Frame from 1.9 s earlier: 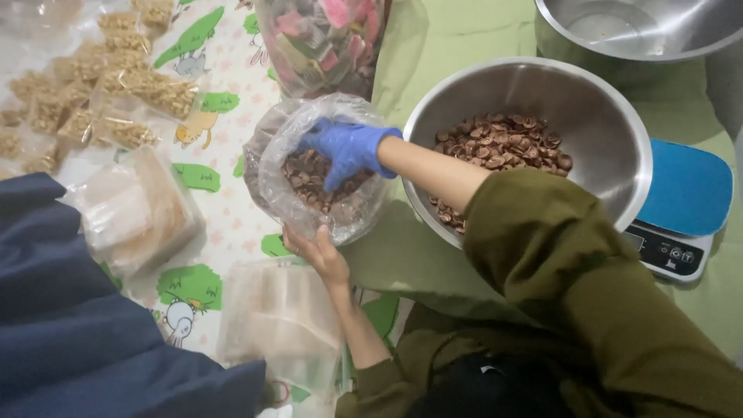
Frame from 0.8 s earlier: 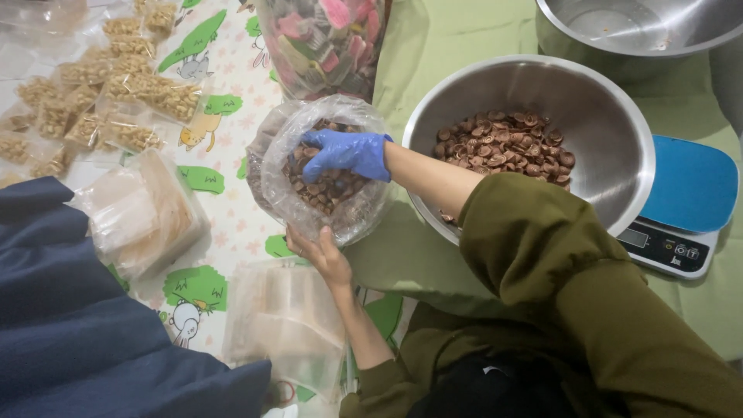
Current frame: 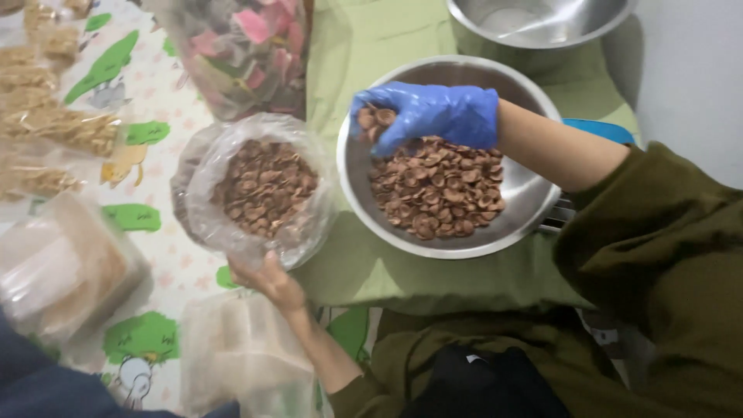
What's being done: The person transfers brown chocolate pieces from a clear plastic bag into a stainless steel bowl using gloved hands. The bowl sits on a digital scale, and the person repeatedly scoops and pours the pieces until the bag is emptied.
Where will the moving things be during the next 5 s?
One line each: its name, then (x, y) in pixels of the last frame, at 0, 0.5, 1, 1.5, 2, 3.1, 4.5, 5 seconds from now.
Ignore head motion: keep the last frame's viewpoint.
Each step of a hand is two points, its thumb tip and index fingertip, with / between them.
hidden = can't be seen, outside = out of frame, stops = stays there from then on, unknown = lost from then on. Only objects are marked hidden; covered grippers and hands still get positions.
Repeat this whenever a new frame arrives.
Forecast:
handful of brown chocolate pieces: (375, 121) (380, 140) hidden hidden hidden hidden hidden hidden
right hand: (377, 155)/(356, 130) (368, 156)/(359, 146) (276, 241)/(236, 223) (274, 217)/(247, 201) (305, 224)/(266, 190) (274, 201)/(259, 178) (283, 219)/(252, 198) (257, 204)/(240, 187)

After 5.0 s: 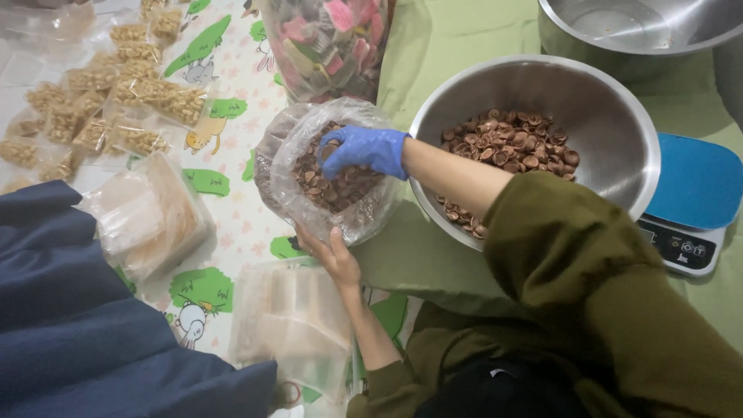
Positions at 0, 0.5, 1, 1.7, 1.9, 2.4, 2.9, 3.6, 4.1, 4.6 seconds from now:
handful of brown chocolate pieces: (331, 150) (457, 115) hidden hidden hidden hidden hidden hidden hidden hidden
right hand: (329, 180)/(315, 162) (445, 151)/(434, 127) (500, 170)/(466, 145) (451, 166)/(442, 156) (368, 184)/(353, 174) (332, 206)/(314, 196) (340, 207)/(313, 168) (327, 211)/(316, 159) (332, 209)/(322, 160) (333, 215)/(323, 161)

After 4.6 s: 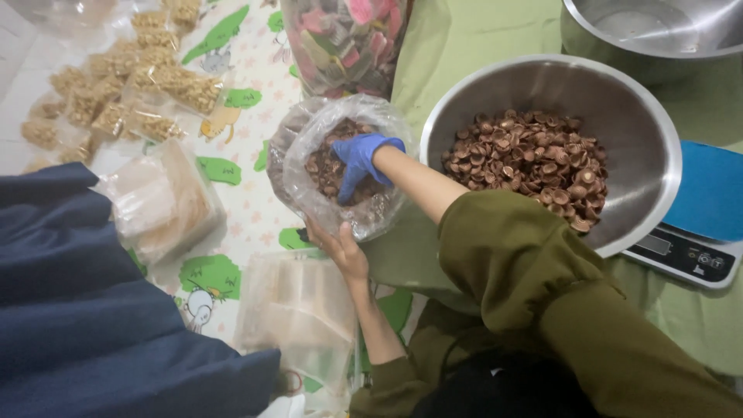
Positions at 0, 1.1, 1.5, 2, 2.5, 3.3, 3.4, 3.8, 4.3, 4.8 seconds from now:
handful of brown chocolate pieces: hidden hidden hidden (332, 146) (335, 128) (331, 149) (336, 141) (433, 113) (490, 132) hidden
right hand: (343, 207)/(336, 153) (343, 201)/(328, 158) (330, 195)/(323, 157) (325, 180)/(321, 154) (307, 151)/(330, 133) (324, 170)/(319, 159) (326, 164)/(322, 157) (419, 134)/(411, 131) (475, 149)/(469, 134) (357, 182)/(338, 164)

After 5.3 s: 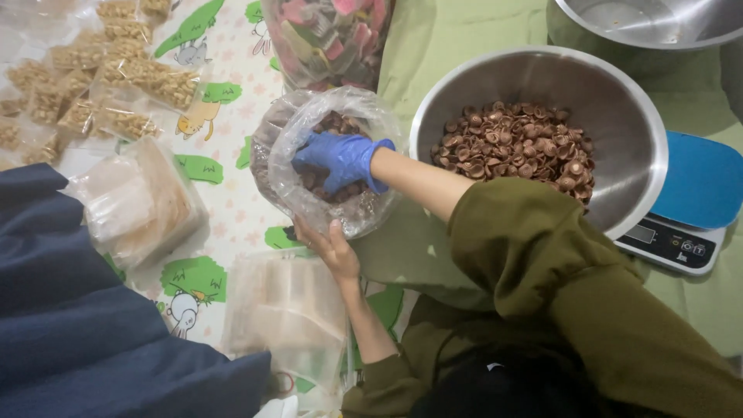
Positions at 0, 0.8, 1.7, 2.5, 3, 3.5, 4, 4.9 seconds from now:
handful of brown chocolate pieces: hidden hidden hidden hidden hidden (322, 159) (413, 112) hidden
right hand: (324, 193)/(296, 168) (325, 185)/(314, 160) (326, 184)/(305, 155) (331, 191)/(305, 167) (311, 165)/(310, 148) (333, 168)/(313, 161) (425, 122)/(395, 121) (346, 184)/(342, 154)

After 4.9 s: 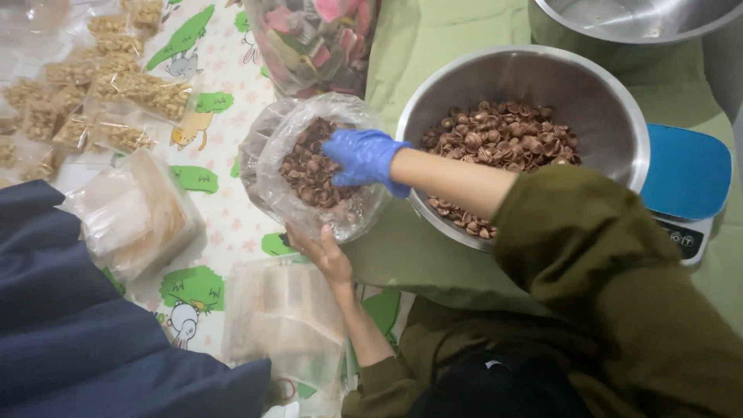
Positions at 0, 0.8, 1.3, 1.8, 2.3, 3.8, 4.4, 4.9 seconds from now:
handful of brown chocolate pieces: hidden hidden (322, 139) (440, 99) hidden hidden hidden hidden
handful of brown chocolate pieces: hidden hidden hidden hidden hidden hidden (306, 161) (344, 143)
right hand: (336, 188)/(331, 158) (343, 189)/(330, 174) (306, 156)/(306, 148) (418, 116)/(423, 114) (366, 151)/(361, 142) (328, 192)/(305, 169) (311, 176)/(304, 159) (339, 177)/(323, 150)

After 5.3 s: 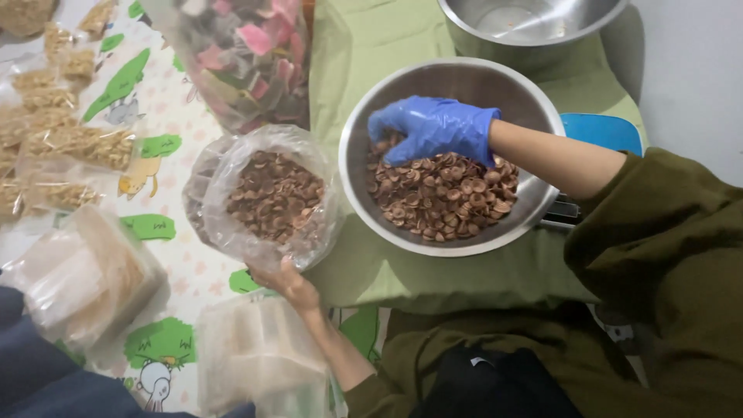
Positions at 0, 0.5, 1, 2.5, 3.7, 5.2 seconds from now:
right hand: (387, 165)/(376, 146) (309, 190)/(298, 181) (279, 232)/(243, 209) (255, 215)/(250, 199) (281, 208)/(271, 200) (282, 244)/(265, 215)

